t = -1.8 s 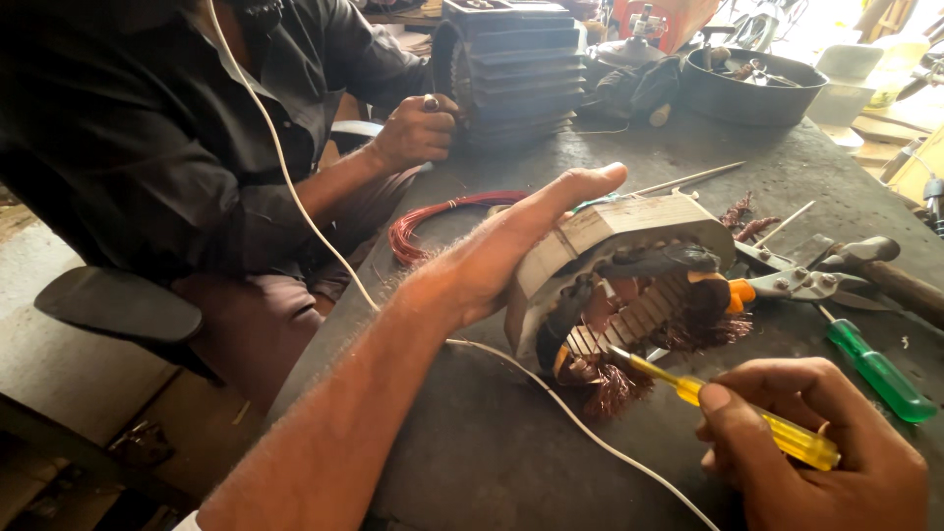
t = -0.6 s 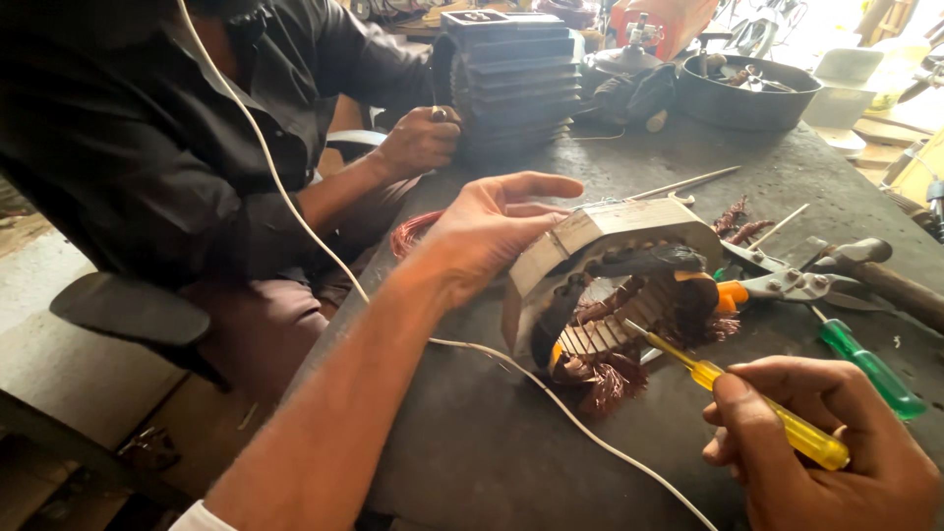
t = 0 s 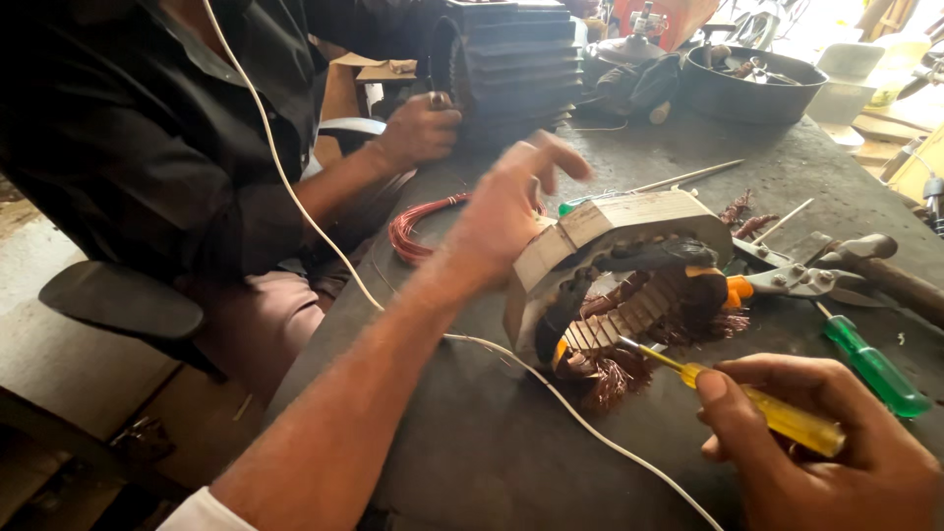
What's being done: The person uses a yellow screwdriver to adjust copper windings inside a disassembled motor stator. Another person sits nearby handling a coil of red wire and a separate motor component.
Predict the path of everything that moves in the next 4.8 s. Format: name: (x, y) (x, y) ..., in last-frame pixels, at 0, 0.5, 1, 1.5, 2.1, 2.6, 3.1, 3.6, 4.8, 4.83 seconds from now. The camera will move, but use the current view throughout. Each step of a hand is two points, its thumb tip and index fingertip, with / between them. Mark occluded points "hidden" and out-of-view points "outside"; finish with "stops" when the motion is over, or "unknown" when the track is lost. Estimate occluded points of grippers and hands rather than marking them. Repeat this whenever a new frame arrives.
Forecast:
yellow screwdriver: (733, 394) (725, 397) (721, 388) (720, 384) (751, 382) (753, 381) (753, 375) (736, 385) (724, 387) (724, 387)
left hand: (593, 222)/(577, 176) (598, 172)/(626, 219) (600, 177)/(629, 240) (596, 174)/(631, 243) (593, 178)/(643, 270) (595, 184)/(651, 282) (586, 169)/(630, 246) (549, 139)/(563, 177) (584, 169)/(628, 225) (585, 169)/(629, 225)
right hand: (712, 377)/(731, 375) (720, 367)/(725, 380) (724, 363)/(730, 374) (729, 365)/(726, 369) (765, 351)/(758, 360) (767, 349)/(759, 359) (773, 348)/(766, 359) (749, 357)/(742, 367) (732, 356)/(724, 368) (731, 356)/(723, 368)

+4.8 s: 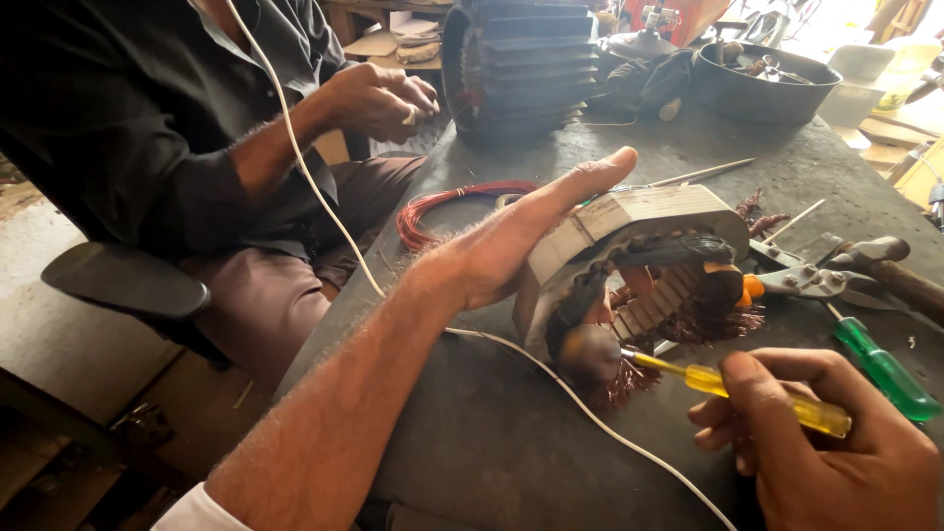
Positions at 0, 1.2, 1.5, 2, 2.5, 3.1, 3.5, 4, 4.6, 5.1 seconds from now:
yellow screwdriver: (736, 388) (751, 365) (750, 375) (738, 391) (735, 377) (754, 371) (755, 378) (758, 392) (767, 384) (769, 380)
left hand: (604, 161)/(644, 221) (607, 165)/(636, 229) (562, 105)/(607, 137) (560, 96)/(609, 173) (603, 162)/(652, 264) (605, 165)/(658, 251) (573, 122)/(618, 210) (577, 116)/(609, 179) (602, 157)/(658, 302) (604, 154)/(659, 259)
right hand: (745, 357)/(735, 368) (790, 346)/(769, 349) (775, 350)/(758, 357) (747, 361)/(738, 375) (753, 356)/(738, 363) (771, 347)/(757, 354) (785, 350)/(771, 358) (779, 360)/(769, 372) (792, 355)/(791, 366) (802, 353)/(798, 362)

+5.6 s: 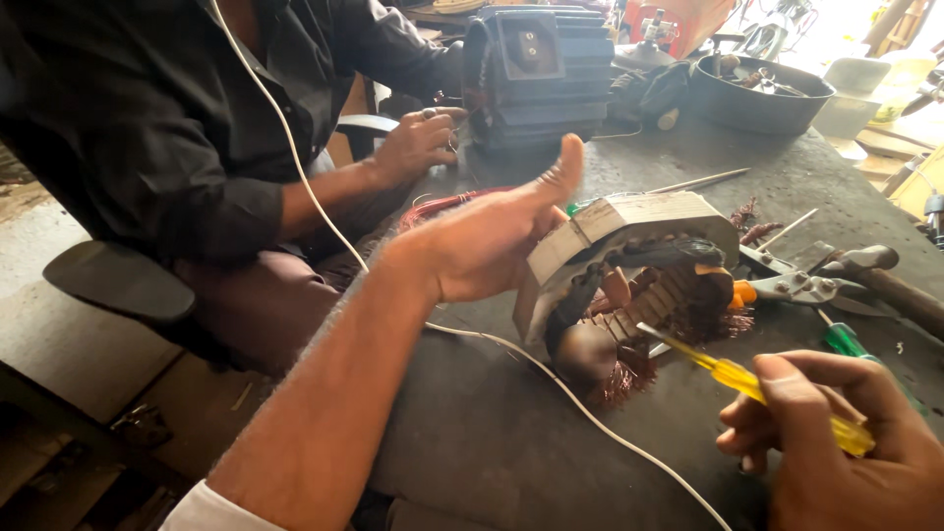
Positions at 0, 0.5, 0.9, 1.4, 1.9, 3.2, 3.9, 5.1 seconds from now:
yellow screwdriver: (754, 385) (756, 385) (757, 382) (755, 384) (754, 385) (752, 389) (742, 388) (735, 392)
motor stator with copper windings: (628, 289) (629, 288) (627, 284) (632, 287) (628, 284) (606, 284) (617, 287) (611, 280)
left hand: (562, 149)/(608, 245) (575, 174)/(596, 221) (579, 273)/(587, 269) (584, 272)/(598, 258) (596, 244)/(586, 232) (593, 214)/(591, 222) (580, 290)/(573, 286) (585, 283)/(585, 287)
right hand: (783, 356)/(781, 365) (779, 355)/(782, 363) (784, 352)/(782, 362) (780, 354)/(779, 364) (779, 357)/(778, 363) (782, 368)/(771, 372) (761, 369)/(754, 365) (746, 371)/(745, 360)

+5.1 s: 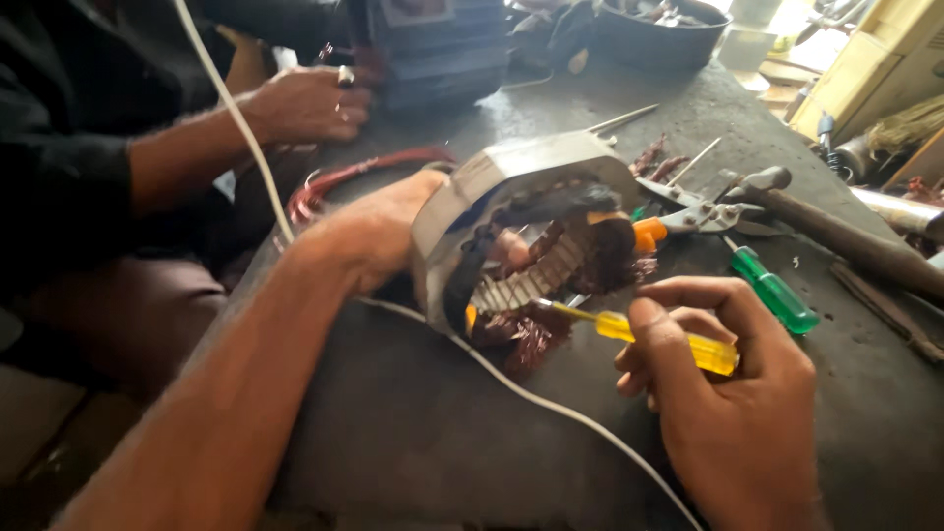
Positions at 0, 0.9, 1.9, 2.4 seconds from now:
yellow screwdriver: (639, 332) (656, 314) (634, 314) (634, 339)
motor stator with copper windings: (527, 236) (513, 267) (524, 241) (520, 254)
left hand: (491, 243)/(496, 247) (506, 242)/(510, 228) (489, 188)/(483, 167) (501, 210)/(491, 197)
right hand: (645, 310)/(646, 299) (629, 314)/(628, 292) (614, 309)/(619, 299) (622, 312)/(643, 323)

